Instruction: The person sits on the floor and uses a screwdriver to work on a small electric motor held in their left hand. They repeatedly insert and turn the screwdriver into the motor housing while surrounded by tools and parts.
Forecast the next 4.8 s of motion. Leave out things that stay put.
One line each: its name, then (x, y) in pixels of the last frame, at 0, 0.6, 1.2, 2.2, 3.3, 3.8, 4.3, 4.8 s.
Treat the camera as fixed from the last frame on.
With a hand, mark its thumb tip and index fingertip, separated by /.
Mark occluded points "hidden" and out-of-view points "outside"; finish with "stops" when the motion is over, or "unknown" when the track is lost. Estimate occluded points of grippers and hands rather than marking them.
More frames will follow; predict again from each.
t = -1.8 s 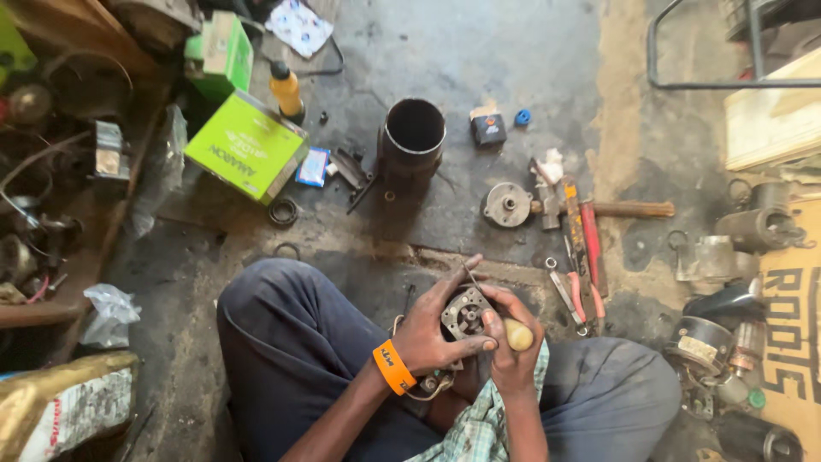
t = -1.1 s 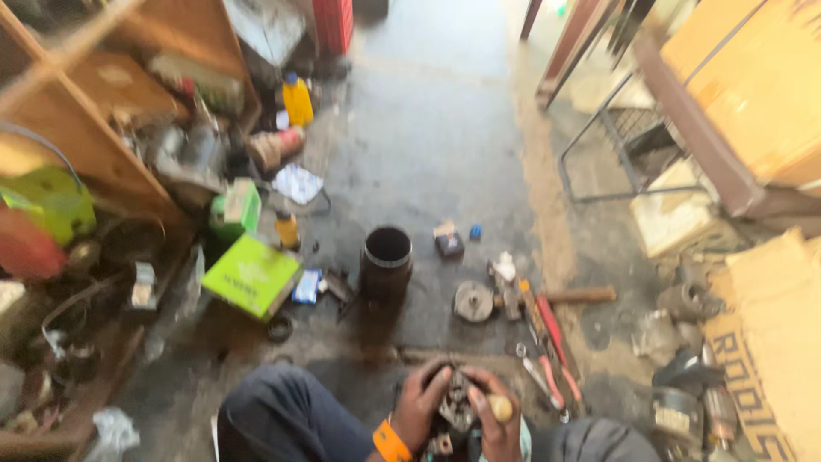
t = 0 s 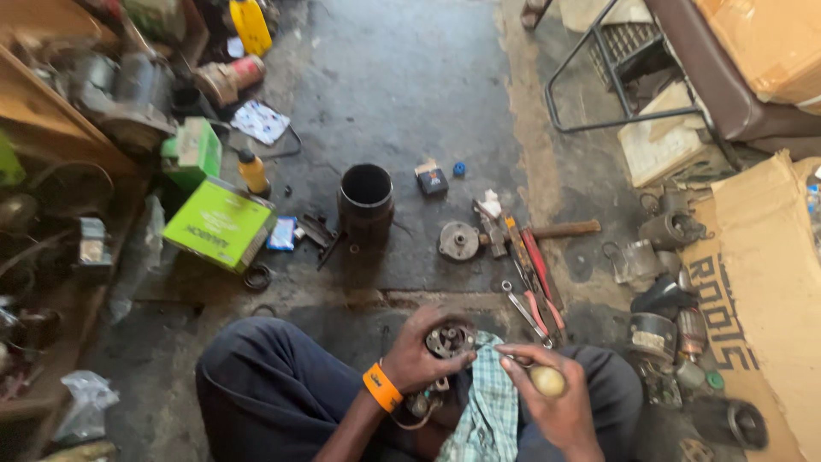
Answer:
small metal electric starter motor: (443, 357) (448, 357) (453, 363) (445, 377) (445, 379) (448, 378) (447, 383) (448, 386)
screwdriver with pale yellow handle: (526, 367) (525, 380) (522, 393) (536, 388) (520, 388) (520, 388) (526, 394) (532, 408)
left hand: (471, 359)/(467, 320) (476, 359)/(474, 329) (479, 363)/(476, 331) (470, 380)/(463, 343) (468, 381)/(463, 344) (471, 384)/(466, 345) (471, 387)/(469, 348) (473, 391)/(471, 351)
right hand: (507, 366)/(503, 352) (507, 377)/(507, 362) (507, 383)/(506, 368) (518, 388)/(514, 374) (502, 392)/(495, 378) (504, 392)/(497, 380) (507, 398)/(501, 383) (516, 411)/(505, 393)

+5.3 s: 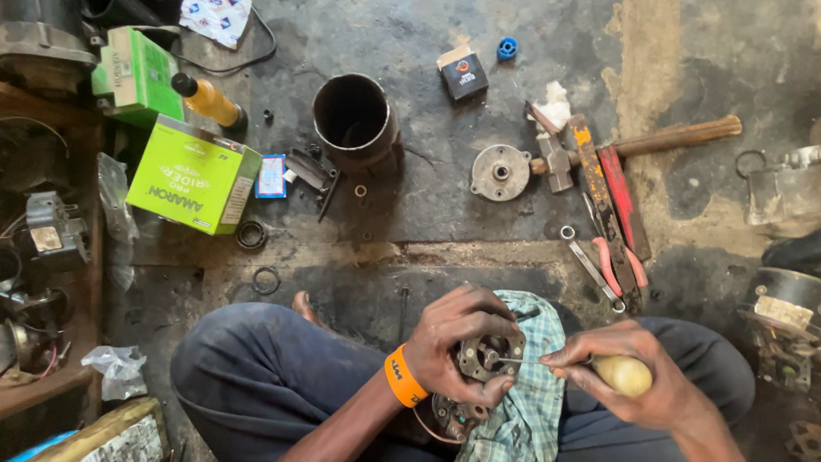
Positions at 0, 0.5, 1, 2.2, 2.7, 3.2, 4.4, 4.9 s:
small metal electric starter motor: (478, 368) (475, 372) (476, 376) (499, 373) (518, 365) (516, 362) (507, 342) (491, 342)
screwdriver with pale yellow handle: (588, 368) (577, 350) (581, 362) (625, 421) (589, 354) (667, 338) (540, 275) (524, 268)
left hand: (506, 381)/(513, 334) (503, 390)/(510, 340) (496, 393)/(511, 343) (525, 384)/(539, 339) (550, 376)/(547, 325) (542, 376)/(541, 322) (542, 371)/(495, 274) (514, 364)/(488, 274)
right hand: (567, 373)/(558, 364) (560, 369)/(544, 359) (565, 379)/(546, 370) (631, 426)/(606, 389) (635, 388)/(587, 336) (647, 354)/(635, 318) (519, 270)/(511, 273) (506, 263)/(493, 262)

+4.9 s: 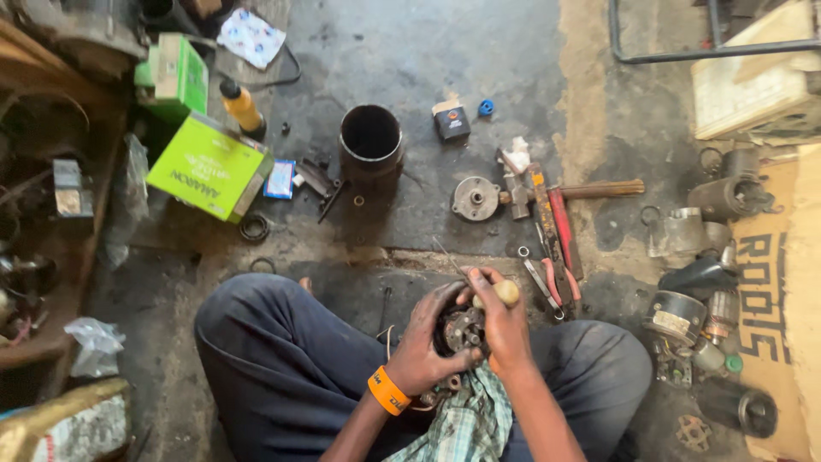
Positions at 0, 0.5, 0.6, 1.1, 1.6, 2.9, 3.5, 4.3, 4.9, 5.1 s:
small metal electric starter motor: (458, 339) (449, 346) (445, 348) (443, 346) (443, 343) (454, 351) (446, 349) (451, 361) (451, 365) (456, 361)
screwdriver with pale yellow handle: (488, 280) (478, 280) (472, 279) (476, 277) (484, 301) (538, 369) (524, 334) (527, 337) (512, 373) (511, 382)
left hand: (476, 356)/(459, 282) (468, 356)/(472, 312) (463, 355)/(466, 315) (468, 357)/(468, 314) (466, 351)/(468, 310) (475, 358)/(472, 317) (469, 356)/(469, 319) (462, 374)/(479, 336) (466, 376)/(488, 336) (469, 371)/(489, 331)
right hand: (474, 274)/(462, 274) (467, 275)/(462, 275) (460, 276)/(459, 276) (462, 271)/(460, 272) (466, 286)/(460, 284) (520, 370)/(517, 360) (509, 345)/(509, 343) (511, 354)/(505, 349) (544, 392)/(505, 367) (546, 401)/(504, 367)

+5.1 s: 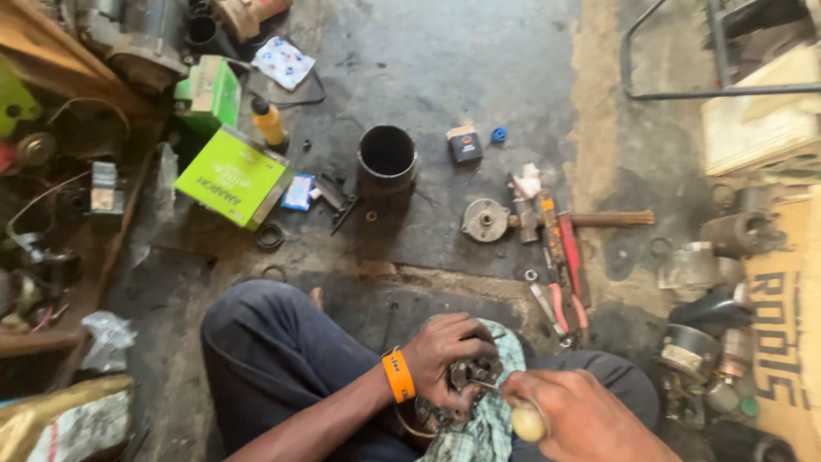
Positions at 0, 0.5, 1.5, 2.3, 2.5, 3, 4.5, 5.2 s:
small metal electric starter motor: (460, 382) (474, 381) (480, 385) (460, 395) (457, 396) (464, 392) (479, 387) (489, 393)
screwdriver with pale yellow handle: (516, 408) (535, 387) (572, 417) (532, 422) (524, 425) (588, 427) (565, 427) (561, 434)
left hand: (473, 394)/(495, 354) (490, 392)/(509, 353) (495, 398)/(511, 354) (466, 411)/(490, 373) (460, 411)/(489, 374) (473, 404)/(503, 370) (491, 401)/(517, 363) (506, 416)/(530, 385)
right hand: (550, 431)/(508, 392) (562, 405)/(529, 374) (566, 421)/(548, 394) (517, 427)/(513, 423) (506, 430)/(498, 421) (572, 436)/(560, 412) (543, 426)/(534, 414) (543, 438)/(536, 423)

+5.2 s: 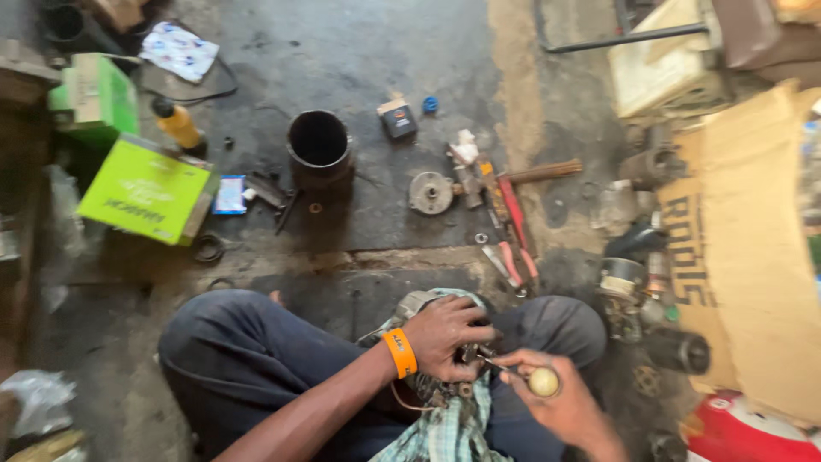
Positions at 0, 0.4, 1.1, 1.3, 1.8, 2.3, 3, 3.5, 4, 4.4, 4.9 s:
small metal electric starter motor: (455, 353) (460, 349) (432, 322) (425, 318) (441, 310) (448, 301) (439, 297) (428, 285) (429, 279) (426, 285) (427, 287)
screwdriver with pale yellow handle: (523, 373) (529, 337) (471, 288) (465, 283) (479, 280) (479, 278) (477, 282) (479, 277) (479, 280) (476, 279) (494, 278)
left hand: (473, 370)/(490, 337) (476, 367)/(490, 332) (448, 344)/(417, 277) (448, 359)/(396, 290) (427, 332)/(435, 266) (446, 319)/(425, 251) (442, 320)/(440, 239) (457, 308)/(438, 238) (474, 283)/(443, 234) (475, 288)/(440, 240) (484, 291)/(453, 244)
right hand: (509, 381)/(501, 369) (520, 316)/(517, 303) (457, 262)/(442, 255) (449, 258)/(438, 251) (462, 249)/(454, 241) (465, 241)/(464, 229) (461, 257)/(446, 233) (448, 248)/(450, 224) (469, 246)/(458, 223) (451, 256)/(447, 232) (465, 255)/(461, 239)

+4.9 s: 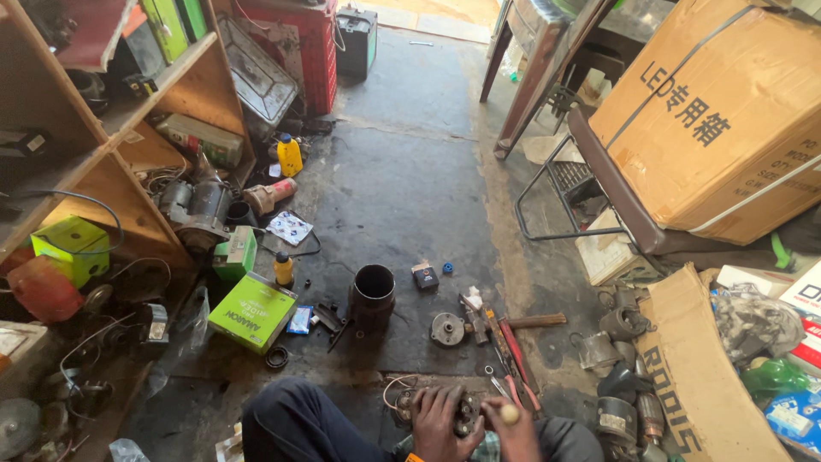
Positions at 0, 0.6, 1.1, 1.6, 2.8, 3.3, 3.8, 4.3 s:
screwdriver with pale yellow handle: (502, 411) (514, 423) (509, 425) (508, 428) (495, 400) (493, 398) (495, 400) (517, 413)
left hand: (491, 410)/(466, 368) (495, 413)/(472, 370) (496, 419)/(473, 373) (490, 432)/(474, 382) (501, 405)/(485, 364) (505, 409)/(486, 364) stops
right hand: (477, 388)/(474, 375) (507, 427)/(508, 416) (498, 433)/(500, 429) (489, 440)/(495, 443) (512, 407)/(499, 397) (510, 400)/(498, 393) (510, 405)/(495, 394) (520, 421)/(504, 403)

